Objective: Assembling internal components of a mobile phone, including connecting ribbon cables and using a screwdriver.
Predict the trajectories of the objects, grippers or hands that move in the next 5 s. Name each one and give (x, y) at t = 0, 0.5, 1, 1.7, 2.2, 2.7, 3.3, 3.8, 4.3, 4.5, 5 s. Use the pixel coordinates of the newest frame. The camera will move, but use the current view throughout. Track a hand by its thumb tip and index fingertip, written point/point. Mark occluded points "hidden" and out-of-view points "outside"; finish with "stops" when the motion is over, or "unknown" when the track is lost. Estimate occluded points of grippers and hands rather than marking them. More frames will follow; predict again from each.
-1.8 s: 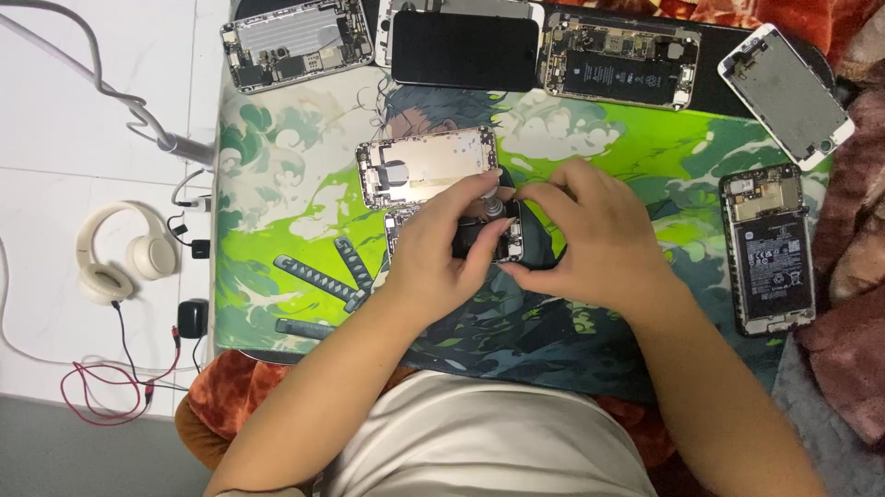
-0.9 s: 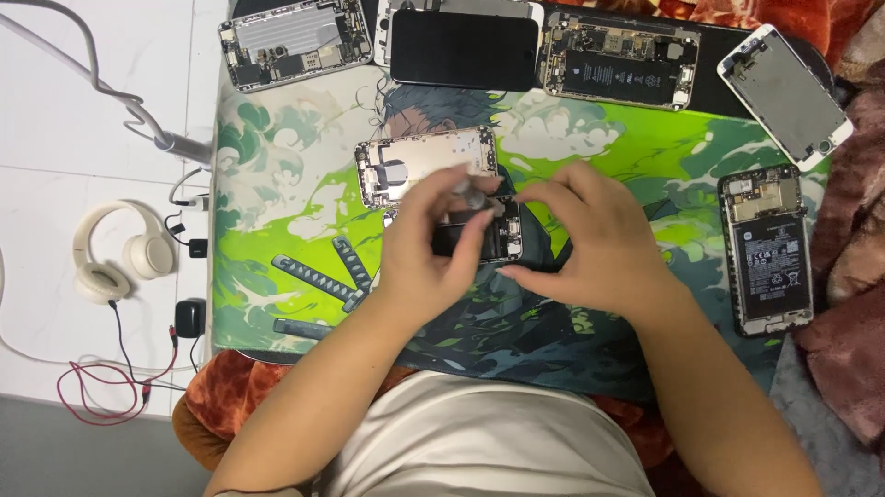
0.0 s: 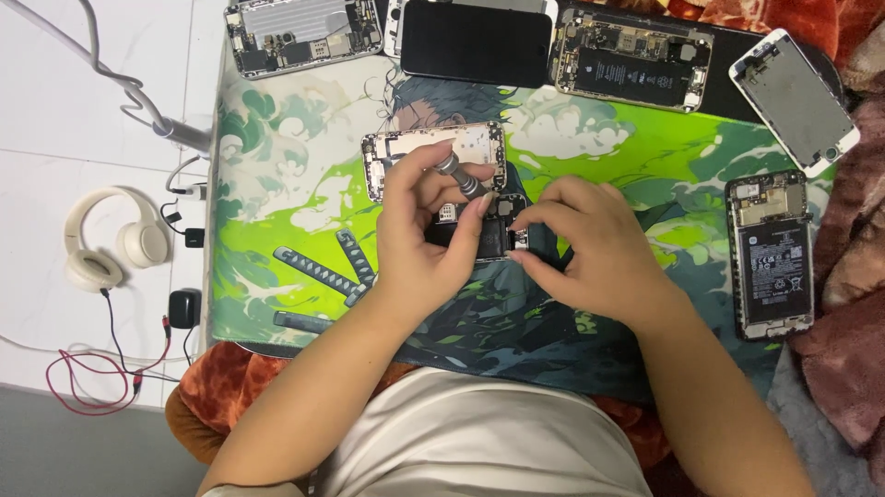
silver precision screwdriver: (466, 181) (466, 180) (466, 182) (470, 184) (478, 186) (484, 194) (504, 208) (509, 213) (520, 231) (525, 239) (526, 226)
left hand: (482, 200)/(447, 149) (482, 202)/(446, 150) (481, 201)/(448, 150) (487, 205)/(451, 154) (491, 208)/(462, 156) (494, 215)/(473, 166) (516, 223)/(513, 181) (518, 229)/(520, 190) (518, 236)/(545, 239) (537, 241)/(526, 239) (516, 221)/(518, 234)
right hand: (522, 249)/(515, 228) (522, 249)/(516, 228) (521, 251)/(514, 227) (518, 233)/(515, 225) (517, 227)/(515, 226) (512, 258)/(514, 211) (514, 266)/(525, 196) (514, 259)/(528, 194) (516, 256)/(527, 198) (514, 254)/(526, 200) (507, 263)/(529, 202)

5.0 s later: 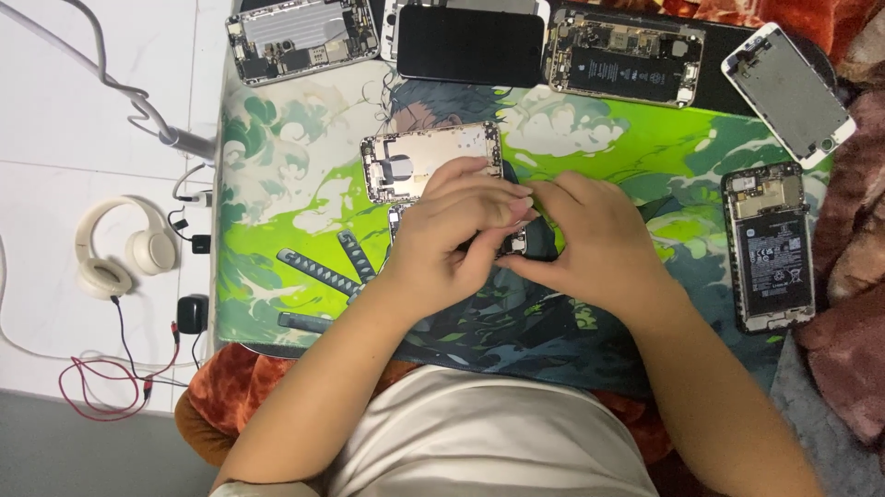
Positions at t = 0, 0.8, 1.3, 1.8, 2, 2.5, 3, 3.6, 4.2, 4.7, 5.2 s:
silver precision screwdriver: (520, 221) (379, 141) (389, 140) (405, 148) (409, 148) (402, 138) (380, 136) (415, 148) (437, 168) (448, 173) (419, 164)
left hand: (510, 217)/(512, 229) (397, 153)/(323, 101) (402, 160)/(364, 109) (420, 165)/(370, 113) (428, 168)/(371, 112) (415, 159)/(360, 102) (399, 154)/(332, 104) (432, 168)/(378, 111) (457, 187)/(419, 138) (463, 190)/(447, 147) (440, 182)/(379, 135)
right hand: (505, 260)/(525, 199) (507, 246)/(518, 190) (512, 246)/(518, 194) (488, 214)/(496, 189) (463, 177)/(460, 178) (459, 172)/(453, 170) (517, 135)/(508, 129) (479, 186)/(471, 168) (480, 187)/(475, 183) (484, 184)/(479, 178) (480, 178)/(472, 177)

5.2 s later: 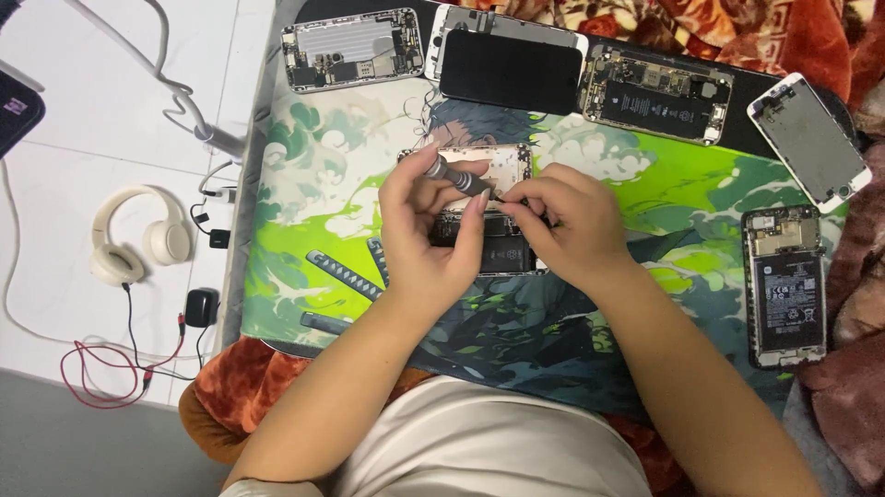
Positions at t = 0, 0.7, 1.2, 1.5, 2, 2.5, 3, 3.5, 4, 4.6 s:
silver precision screwdriver: (463, 181) (455, 177) (454, 176) (451, 176) (452, 176) (452, 176) (447, 169) (442, 165) (442, 165) (511, 248)
left hand: (480, 199)/(430, 150) (467, 195)/(412, 149) (470, 194)/(414, 149) (469, 194)/(410, 149) (469, 195)/(413, 149) (466, 195)/(408, 148) (459, 188)/(398, 137) (450, 172)/(395, 130) (450, 174)/(394, 131) (535, 268)/(516, 220)
right hand: (513, 197)/(506, 196) (510, 200)/(508, 196) (508, 203)/(507, 196) (508, 206)/(506, 196) (511, 204)/(507, 199) (509, 205)/(505, 198) (509, 205)/(507, 195) (510, 208)/(507, 200) (510, 208)/(506, 197) (553, 236)/(558, 218)

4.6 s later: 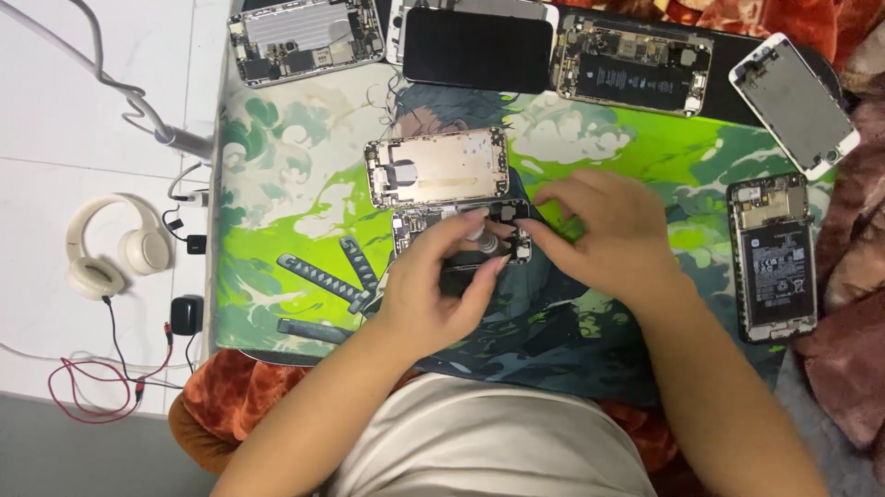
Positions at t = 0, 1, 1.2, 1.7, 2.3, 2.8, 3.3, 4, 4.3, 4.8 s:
silver precision screwdriver: (485, 242) (510, 243) (512, 245) (534, 266) hidden hidden (401, 150) (433, 156) (479, 188) (500, 214)
left hand: (512, 261)/(488, 212) (517, 260)/(517, 218) (518, 259)/(521, 220) (549, 271)/(550, 275) (554, 291)/(545, 297) (538, 293)/(565, 274) (413, 162)/(354, 112) (453, 174)/(402, 131) (497, 210)/(459, 165) (518, 222)/(505, 183)
right hand: (531, 224)/(535, 205) (530, 233)/(537, 200) (530, 235)/(536, 203) (526, 233)/(538, 205) (539, 235)/(541, 212) (561, 246)/(542, 210) (523, 265)/(523, 200) (526, 232)/(527, 190) (517, 218)/(516, 204) (528, 217)/(525, 209)

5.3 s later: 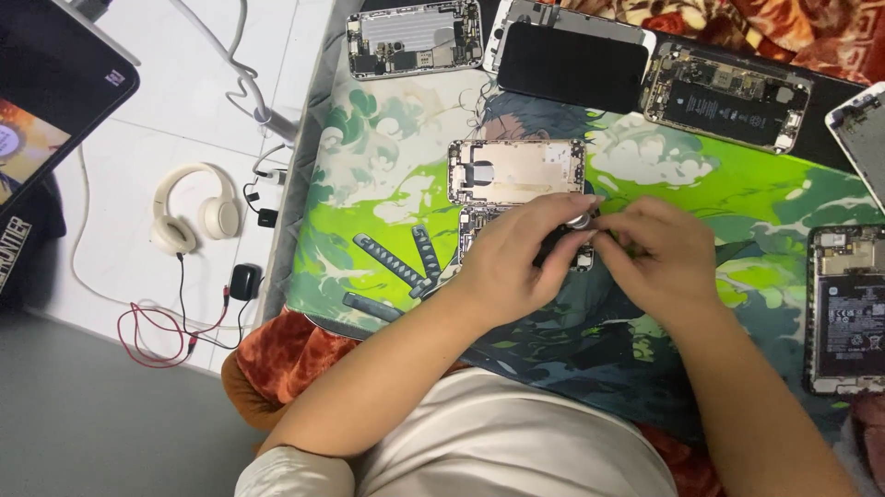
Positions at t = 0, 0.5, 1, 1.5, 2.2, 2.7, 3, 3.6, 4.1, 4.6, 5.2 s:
silver precision screwdriver: (579, 221) (546, 191) (551, 193) (553, 193) (553, 195) (551, 193) (555, 194) (554, 194) (554, 194) (553, 193) (576, 209)
left hand: (593, 229)/(591, 193) (558, 209)/(521, 160) (561, 211)/(527, 164) (563, 213)/(533, 164) (567, 214)/(535, 166) (564, 213)/(533, 165) (564, 213)/(536, 163) (563, 213)/(536, 164) (565, 214)/(537, 165) (563, 211)/(534, 165) (588, 226)/(584, 181)
right hand: (598, 231)/(592, 219) (590, 232)/(592, 216) (591, 231)/(592, 224) (594, 228)/(590, 218) (593, 228)/(590, 221) (591, 230)/(593, 216) (595, 226)/(592, 221) (591, 231)/(589, 224) (592, 231)/(589, 224) (590, 230)/(590, 225) (585, 272)/(602, 199)

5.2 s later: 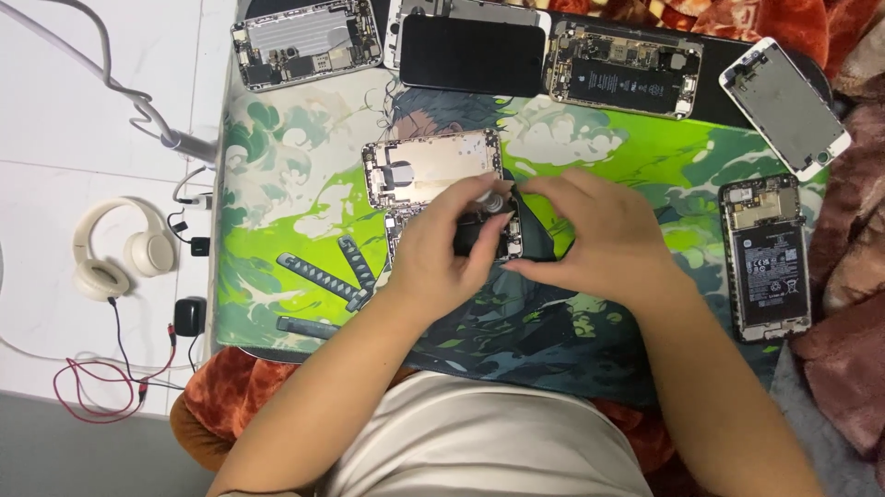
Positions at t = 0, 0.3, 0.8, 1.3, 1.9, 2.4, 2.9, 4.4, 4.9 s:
silver precision screwdriver: (491, 202) (487, 195) (489, 193) (487, 184) (484, 173) (493, 179) (492, 178) (529, 203) (491, 181)
left hand: (506, 217)/(492, 173) (489, 214)/(473, 170) (492, 208)/(474, 164) (554, 237)/(561, 193) (491, 188)/(460, 130) (506, 198)/(479, 143) (502, 195)/(473, 139) (540, 214)/(553, 173) (501, 198)/(465, 141)
right hand: (516, 262)/(519, 187) (514, 263)/(516, 194) (513, 263)/(516, 195) (518, 259)/(531, 204) (529, 235)/(525, 210) (530, 225)/(528, 220) (530, 226)/(527, 214) (518, 260)/(533, 211) (531, 226)/(527, 218)

